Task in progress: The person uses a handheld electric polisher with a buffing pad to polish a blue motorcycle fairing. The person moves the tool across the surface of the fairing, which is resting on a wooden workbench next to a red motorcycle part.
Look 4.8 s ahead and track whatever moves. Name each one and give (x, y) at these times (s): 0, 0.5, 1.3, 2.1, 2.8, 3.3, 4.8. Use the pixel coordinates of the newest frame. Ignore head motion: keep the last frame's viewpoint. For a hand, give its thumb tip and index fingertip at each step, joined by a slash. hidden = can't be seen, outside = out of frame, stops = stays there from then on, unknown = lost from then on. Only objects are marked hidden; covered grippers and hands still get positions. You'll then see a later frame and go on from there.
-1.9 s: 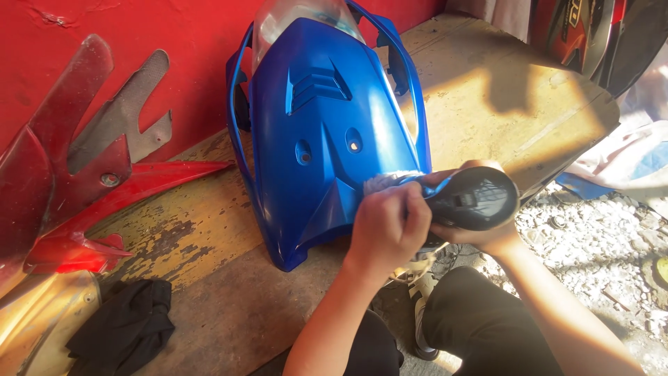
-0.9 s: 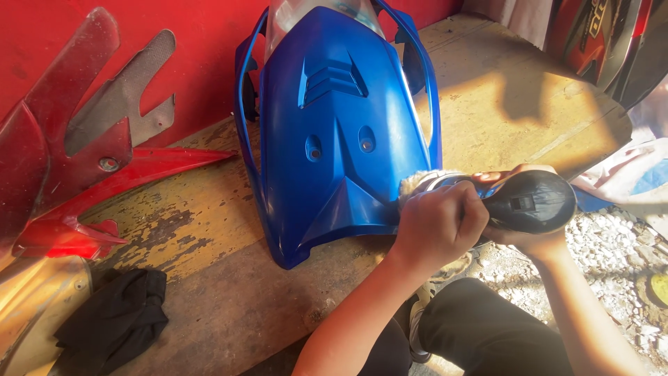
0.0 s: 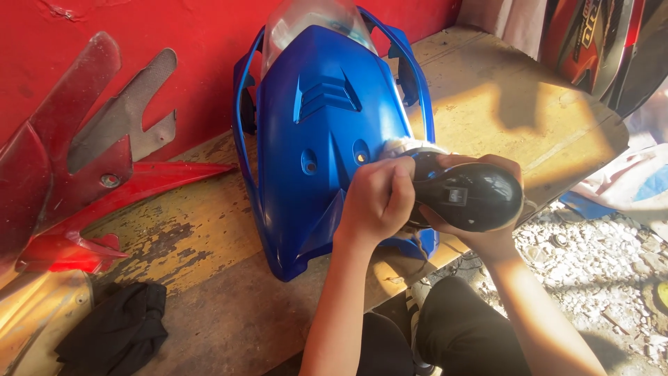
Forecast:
black electric polisher with buffing pad: (454, 192) (456, 180) (432, 163) (383, 170) (350, 157) (330, 157) (275, 162)
left hand: (409, 169)/(402, 188) (419, 147)/(419, 167) (401, 122)/(399, 139) (341, 129)/(348, 149) (300, 118)/(310, 139) (279, 123)/(288, 142) (213, 134)/(241, 150)
right hand: (421, 215)/(478, 162) (424, 196)/(482, 156) (403, 170)/(471, 138) (363, 184)/(419, 147) (338, 166)/(398, 124) (312, 170)/(368, 129) (264, 181)/(300, 136)

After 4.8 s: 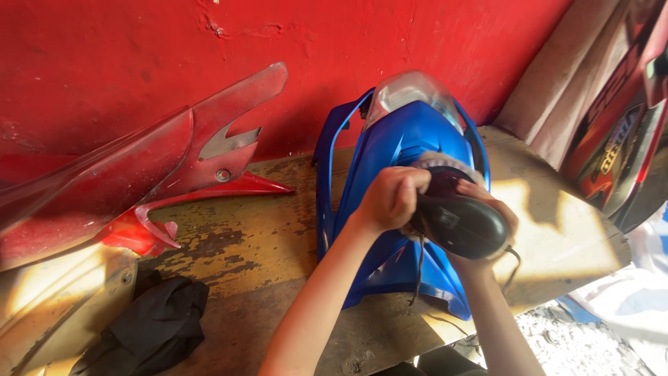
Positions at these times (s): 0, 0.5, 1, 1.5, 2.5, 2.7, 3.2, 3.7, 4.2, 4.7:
black electric polisher with buffing pad: (454, 214) (433, 212) (418, 208) (398, 206) (356, 215) (337, 210) (327, 214) (344, 233) (385, 253) (397, 260)
left hand: (418, 180)/(410, 194) (395, 180)/(393, 194) (375, 178)/(375, 194) (351, 172)/(356, 189) (311, 190)/(319, 204) (282, 191)/(303, 204) (266, 193)/(295, 207) (282, 216)/(304, 227) (323, 242)/(332, 250) (341, 250)/(343, 260)
right hand: (422, 225)/(486, 200) (405, 224)/(465, 198) (395, 226)/(450, 193) (376, 224)/(426, 186) (343, 235)/(371, 193) (330, 216)/(341, 193) (319, 216)/(328, 195) (335, 241)/(348, 214) (375, 258)/(397, 236) (390, 265)/(412, 239)

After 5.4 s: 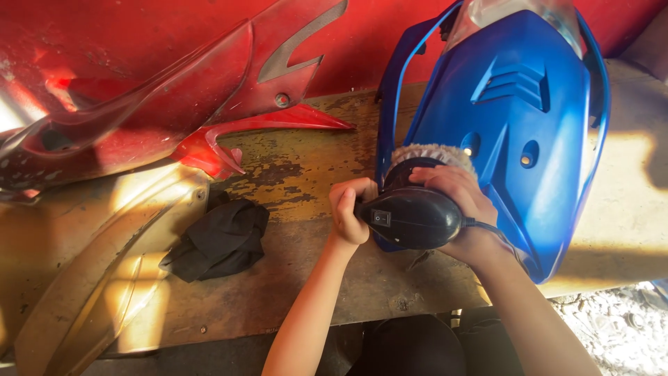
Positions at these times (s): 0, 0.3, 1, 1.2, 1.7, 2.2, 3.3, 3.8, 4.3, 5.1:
black electric polisher with buffing pad: (419, 207) (407, 199) (365, 198) (372, 202) (358, 213) (360, 228) (444, 235) (480, 236) (507, 239) (630, 240)
left hand: (354, 191)/(361, 207) (345, 181)/(356, 199) (306, 183)/(326, 200) (315, 189)/(329, 208) (295, 200)/(316, 217) (297, 215)/(315, 232) (369, 215)/(380, 232) (404, 217)/(406, 232) (436, 211)/(430, 227) (589, 196)/(562, 211)
right hand: (408, 215)/(427, 185) (390, 215)/(415, 175) (352, 206)/(359, 177) (357, 220)/(371, 177) (351, 229)/(347, 190) (356, 250)/(352, 206) (435, 246)/(456, 208) (468, 249)/(494, 212) (489, 251)/(524, 211) (566, 247)/outside

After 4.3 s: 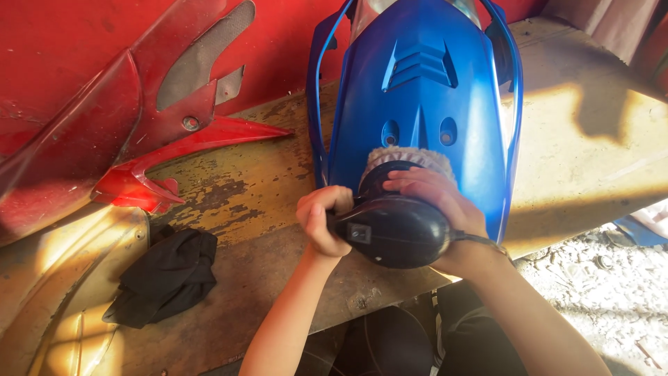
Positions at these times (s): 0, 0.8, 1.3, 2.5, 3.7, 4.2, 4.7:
black electric polisher with buffing pad: (398, 217) (509, 197) (574, 201) (603, 218) (624, 235) (619, 198) (635, 182)
left hand: (322, 203)/(336, 216) (459, 163)/(447, 180) (562, 162)/(544, 174) (628, 171)/(588, 196) (656, 191)/(611, 212) (644, 152)/(596, 173) outside/(643, 147)
right hand: (387, 232)/(402, 188) (463, 213)/(542, 167) (513, 207)/(558, 167) (549, 226)/(571, 204) (573, 239)/(596, 221) (586, 200)/(615, 181) (607, 181)/(642, 170)

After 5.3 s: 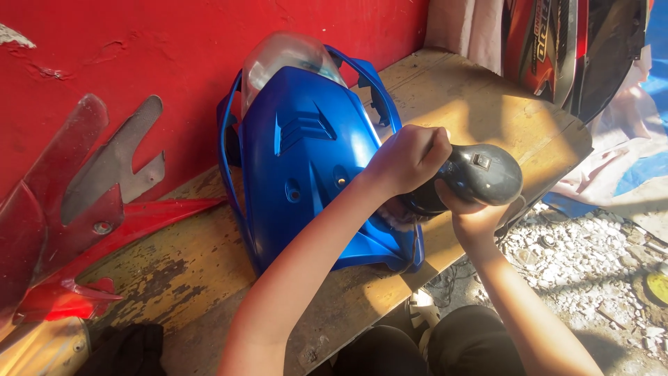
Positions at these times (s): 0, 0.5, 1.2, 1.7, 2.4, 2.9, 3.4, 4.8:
black electric polisher with buffing pad: (457, 182) (438, 168) (395, 161) (401, 185) (422, 194) (436, 184) (445, 186) (422, 248)
blue motorcycle fairing: (313, 167) (313, 167) (313, 167) (315, 179) (333, 176) (327, 180) (323, 163) (323, 163)
left hand: (447, 133)/(436, 153) (426, 123)/(416, 139) (370, 114)/(369, 136) (233, 126)/(223, 123) (249, 132)/(267, 148) (256, 163)/(268, 166) (388, 167)/(383, 132) (384, 236)/(376, 246)
right hand: (438, 184)/(460, 161) (415, 174)/(441, 147) (375, 168)/(393, 133) (388, 194)/(405, 161) (412, 203)/(432, 181) (432, 186)/(456, 172) (423, 191)/(449, 168) (396, 262)/(420, 238)

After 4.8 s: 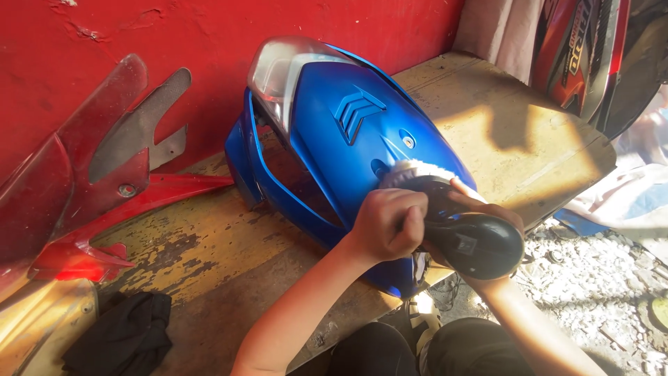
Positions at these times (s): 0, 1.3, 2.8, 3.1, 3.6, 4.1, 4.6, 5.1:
black electric polisher with buffing pad: (454, 227) (418, 306) (314, 251) (307, 253) (274, 249) (265, 241) (239, 225) (213, 215)
left hand: (422, 209)/(411, 221) (377, 312)/(365, 313) (255, 245)/(268, 248) (252, 245)/(266, 250) (213, 237)/(241, 243) (199, 230)/(229, 235) (174, 216)/(208, 220) (154, 206)/(187, 210)
right hand: (422, 243)/(450, 219) (442, 313)/(444, 291) (323, 252)/(337, 228) (311, 258)/(325, 233) (282, 253)/(289, 226) (293, 236)/(300, 213) (256, 220)/(265, 199) (223, 214)/(234, 191)

